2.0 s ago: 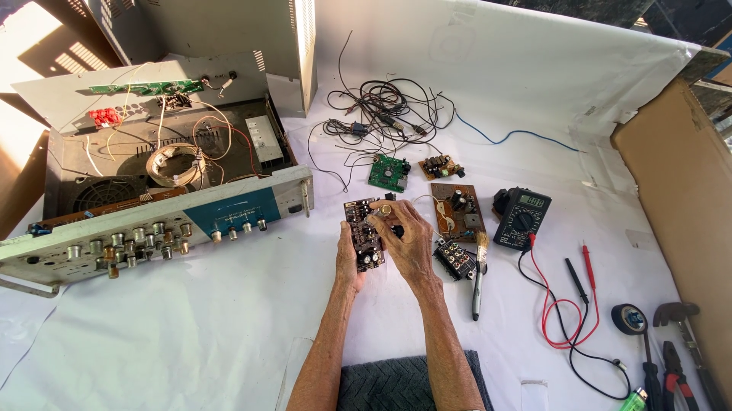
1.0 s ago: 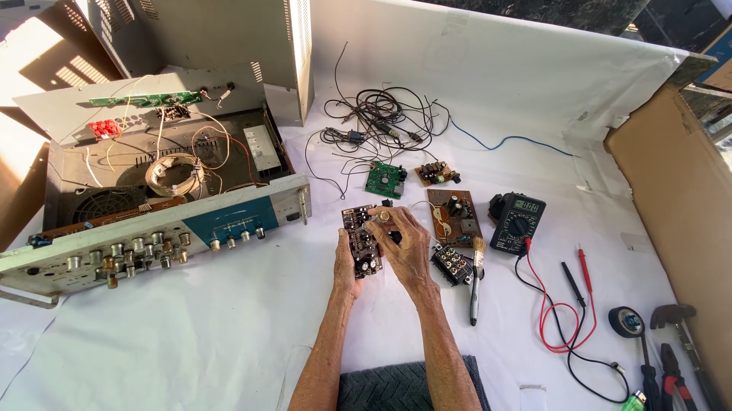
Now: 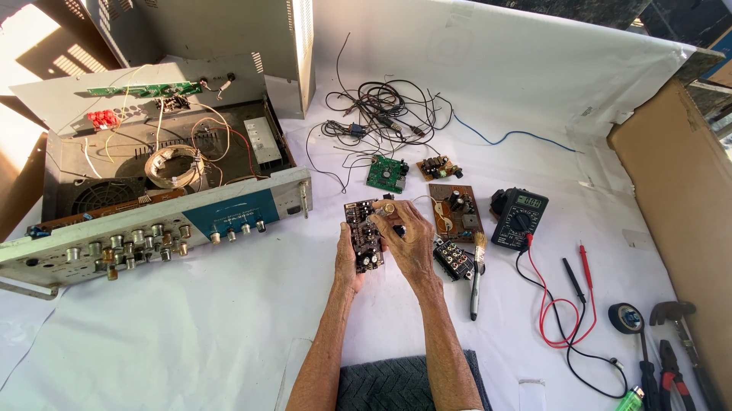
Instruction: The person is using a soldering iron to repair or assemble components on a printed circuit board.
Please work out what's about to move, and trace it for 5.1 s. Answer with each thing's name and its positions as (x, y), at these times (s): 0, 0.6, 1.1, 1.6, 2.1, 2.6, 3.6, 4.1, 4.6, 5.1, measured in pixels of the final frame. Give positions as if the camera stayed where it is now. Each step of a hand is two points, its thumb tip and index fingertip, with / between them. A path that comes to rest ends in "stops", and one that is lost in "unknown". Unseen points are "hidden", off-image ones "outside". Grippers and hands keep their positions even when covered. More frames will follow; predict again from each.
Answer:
clear-handled tester screwdriver: (383, 211) (386, 204) (390, 205) (399, 201) (402, 200) (403, 203) (413, 204) stops
right hand: (372, 213)/(375, 204) (388, 206)/(392, 196) (384, 207)/(388, 199) (399, 202)/(405, 194) (402, 201)/(407, 194) (403, 200)/(410, 197) (409, 199)/(412, 200) stops

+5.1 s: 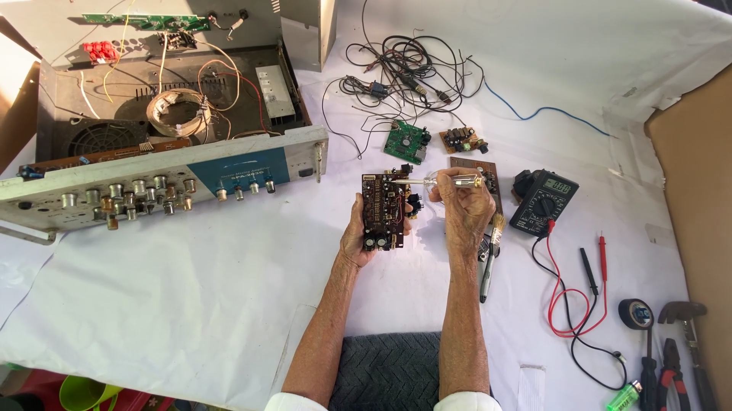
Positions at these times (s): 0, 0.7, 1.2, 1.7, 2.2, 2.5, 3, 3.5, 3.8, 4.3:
dark brown circuit board: (383, 211) (381, 210) (382, 209) (380, 208) (381, 208) (390, 212) (394, 216) (398, 219) stops
clear-handled tester screwdriver: (439, 182) (437, 179) (434, 180) (437, 181) (436, 182) (445, 184) (460, 188) (468, 188) stops
left hand: (357, 192)/(402, 196) (355, 190)/(403, 197) (356, 191)/(401, 193) (356, 189)/(397, 189) (360, 190)/(399, 189) (373, 194)/(401, 188) (381, 198)/(405, 193) (386, 200)/(408, 195) (386, 200)/(410, 196) (391, 204)/(413, 201)
right hand: (440, 173)/(442, 174) (445, 170)/(442, 172) (435, 174)/(436, 175) (435, 175)/(437, 174) (432, 177)/(436, 176) (446, 175)/(450, 176) (466, 176)/(469, 183) (476, 174)/(477, 181) stops

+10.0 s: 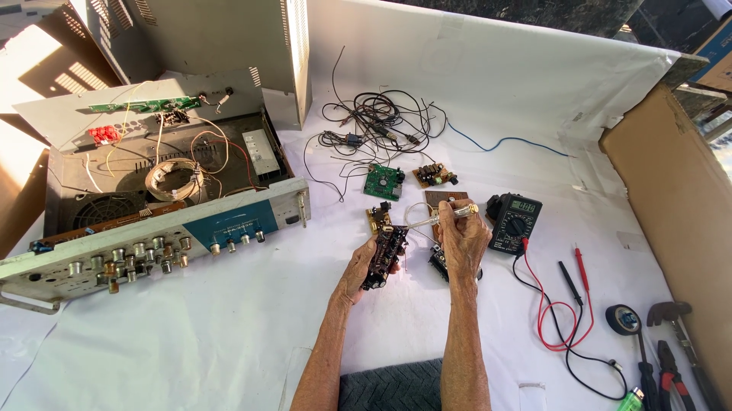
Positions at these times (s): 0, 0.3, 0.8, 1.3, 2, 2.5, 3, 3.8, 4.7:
dark brown circuit board: (384, 257) (384, 255) (384, 254) (383, 260) (371, 250) (374, 248) (377, 252) (383, 258) (385, 260)
left hand: (373, 236)/(395, 234) (373, 236)/(395, 233) (373, 238)/(394, 234) (371, 236)/(393, 232) (347, 229)/(387, 232) (352, 231)/(392, 241) (355, 231)/(394, 241) (371, 235)/(401, 238) (371, 238)/(400, 242)

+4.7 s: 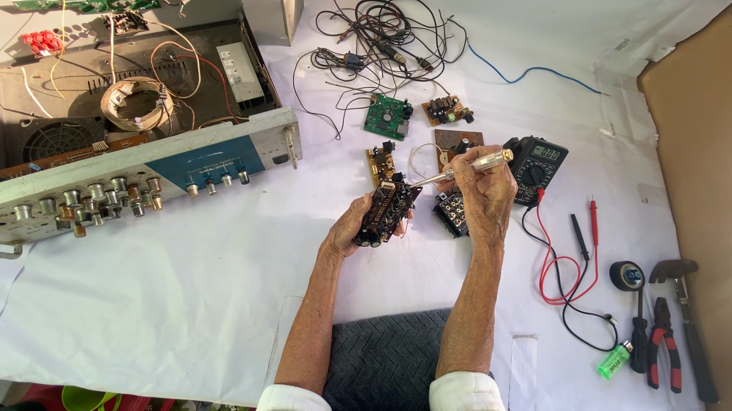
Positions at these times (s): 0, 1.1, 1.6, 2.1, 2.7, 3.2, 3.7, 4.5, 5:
dark brown circuit board: (387, 213) (385, 213) (386, 211) (388, 215) (385, 211) (380, 205) (375, 200) (373, 197) (370, 196)
clear-handled tester screwdriver: (461, 170) (457, 170) (450, 171) (459, 167) (458, 166) (440, 165) (430, 165) (430, 164) (424, 164)
left hand: (371, 190)/(404, 193) (374, 193)/(404, 189) (376, 192)/(403, 185) (374, 193)/(408, 196) (372, 185)/(407, 197) (359, 178)/(401, 195) (350, 175)/(396, 189) (351, 176)/(391, 187) (347, 176)/(389, 183)
right hand: (460, 162)/(462, 165) (449, 161)/(453, 163) (433, 165)/(442, 166) (457, 156)/(456, 159) (453, 156)/(456, 157) (433, 156)/(438, 158) (422, 157)/(425, 159) (420, 158)/(426, 159) (411, 161)/(416, 159)

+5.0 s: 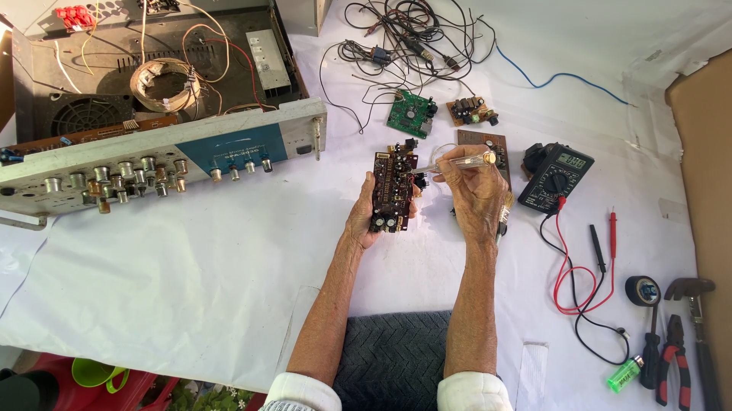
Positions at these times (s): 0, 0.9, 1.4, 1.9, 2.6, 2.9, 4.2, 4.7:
clear-handled tester screwdriver: (454, 163) (454, 162) (440, 167) (438, 168) (433, 169) (429, 169) (444, 162) (447, 158)
left hand: (370, 170)/(412, 180) (366, 170)/(408, 174) (360, 170)/(404, 171) (362, 170)/(404, 167) (366, 172)/(404, 173) (365, 168)/(409, 176) (366, 171)/(400, 163) (368, 171)/(394, 158)
right hand: (442, 159)/(446, 158) (441, 157)/(444, 156) (426, 163)/(429, 161) (427, 166)/(430, 163) (417, 166)/(420, 162) (413, 168)/(417, 164) (441, 153)/(442, 155) (450, 150)/(449, 152)

